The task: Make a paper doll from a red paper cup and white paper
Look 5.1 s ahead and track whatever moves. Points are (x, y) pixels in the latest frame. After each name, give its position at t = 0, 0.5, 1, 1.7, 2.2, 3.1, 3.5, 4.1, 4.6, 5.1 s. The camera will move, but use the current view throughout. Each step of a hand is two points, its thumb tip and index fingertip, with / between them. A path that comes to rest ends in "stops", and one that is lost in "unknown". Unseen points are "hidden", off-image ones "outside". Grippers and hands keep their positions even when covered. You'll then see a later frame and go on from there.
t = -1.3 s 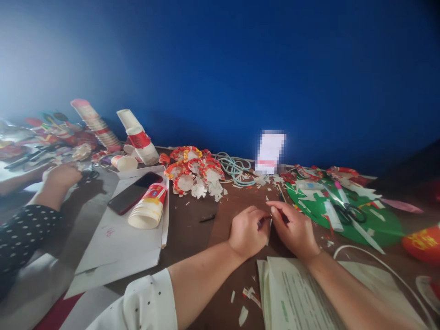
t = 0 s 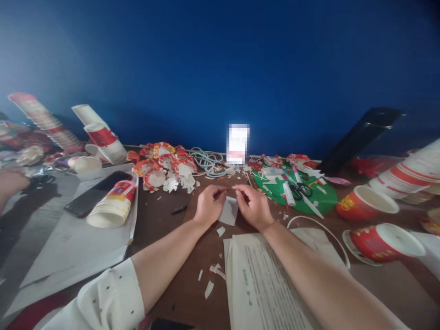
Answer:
white paper doll cutout: hidden hidden hidden hidden (255, 154) (227, 190) (228, 199) (227, 210) stops
left hand: (225, 192)/(227, 192) (224, 192)/(226, 192) (224, 191)/(227, 191) (226, 192)/(229, 193) (226, 192)/(229, 193) (222, 188)/(221, 188) (214, 202)/(215, 198) (216, 208)/(216, 204) (218, 213)/(217, 213) (219, 215)/(219, 216)
right hand: (239, 192)/(233, 188) (235, 196)/(230, 192) (245, 177)/(240, 175) (250, 170)/(254, 167) (259, 156)/(259, 153) (231, 188)/(231, 181) (233, 192)/(235, 193) (232, 205)/(234, 204) (234, 205)/(236, 204) (235, 203)/(236, 201)

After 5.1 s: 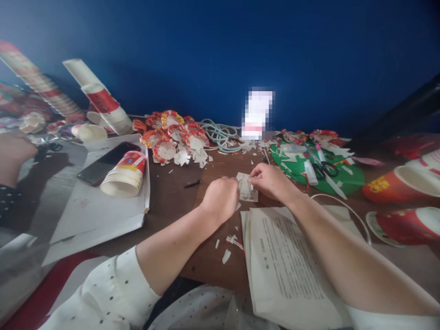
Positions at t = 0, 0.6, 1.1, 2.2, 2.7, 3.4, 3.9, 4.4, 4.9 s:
small white paper square: (247, 187) (247, 187) (247, 187) (249, 188) (247, 185) (248, 170) stops
white paper doll cutout: (245, 187) (245, 187) (244, 187) (248, 189) (247, 185) (248, 172) stops
left hand: (236, 190)/(234, 192) (236, 189)/(233, 192) (235, 189)/(233, 192) (243, 193)/(243, 195) (245, 192)/(245, 194) (255, 168)/(250, 164) (251, 163)/(247, 163) (250, 164)/(245, 165) (251, 165)/(245, 166)
right hand: (252, 180)/(252, 178) (252, 181)/(251, 181) (251, 181)/(250, 180) (263, 170)/(261, 172) (251, 184)/(254, 181) (253, 167)/(258, 170) (250, 166)/(253, 169) (248, 169)/(254, 170) (249, 169)/(255, 172)

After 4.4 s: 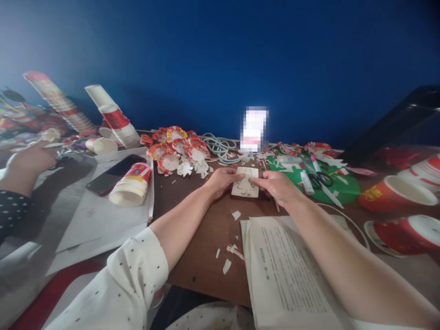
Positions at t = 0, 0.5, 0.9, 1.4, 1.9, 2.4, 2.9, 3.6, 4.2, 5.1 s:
small white paper square: (245, 182) (246, 182) (246, 183) (246, 183) (243, 189) (243, 195) stops
white paper doll cutout: (245, 184) (245, 184) (245, 184) (245, 185) (242, 191) (241, 197) (243, 196) stops
black and silver pen: hidden hidden hidden hidden hidden hidden (268, 182) (268, 182) (265, 189) (271, 164)
left hand: (248, 175)/(243, 176) (249, 175)/(243, 176) (249, 176)/(244, 176) (248, 176)/(242, 177) (243, 183)/(232, 187) (240, 189)/(233, 190) (239, 197)/(243, 196) (238, 201)/(240, 200) (245, 202)/(241, 201) (240, 202)/(241, 202)
right hand: (246, 179)/(252, 181) (247, 179)/(254, 182) (246, 180)/(253, 183) (247, 179)/(253, 184) (244, 188)/(253, 191) (247, 192)/(248, 187) (250, 194)/(250, 196) (275, 165)/(271, 166) (269, 177)/(262, 177) (278, 163)/(277, 158)

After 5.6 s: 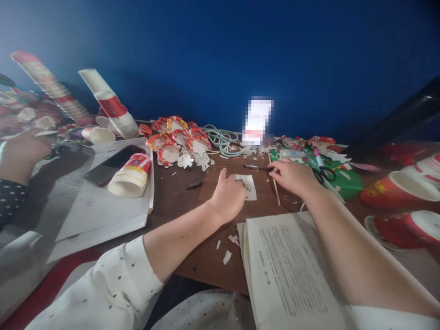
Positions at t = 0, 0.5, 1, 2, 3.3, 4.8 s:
black and silver pen: (260, 168) (282, 159) (255, 182) (257, 182) (263, 164) (260, 168)
left hand: (240, 193)/(242, 194) (240, 193)/(242, 192) (241, 194)/(244, 190) (247, 188)/(251, 186) (244, 191)/(247, 189) (243, 192)/(245, 191)
right hand: (272, 172)/(269, 168) (268, 162)/(264, 158) (251, 181)/(246, 178) (249, 184)/(248, 176) (255, 171)/(253, 171) (254, 172)/(253, 174)

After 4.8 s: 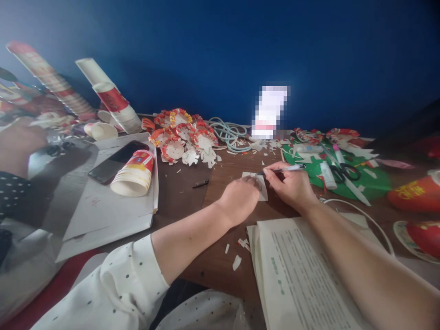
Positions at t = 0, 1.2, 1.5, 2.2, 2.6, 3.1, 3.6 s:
right hand: (267, 171)/(265, 172) (267, 171)/(266, 173) (267, 171)/(266, 174) (268, 172)/(267, 175) (269, 172)/(268, 175) (270, 173)/(270, 175) (272, 174)/(272, 179)

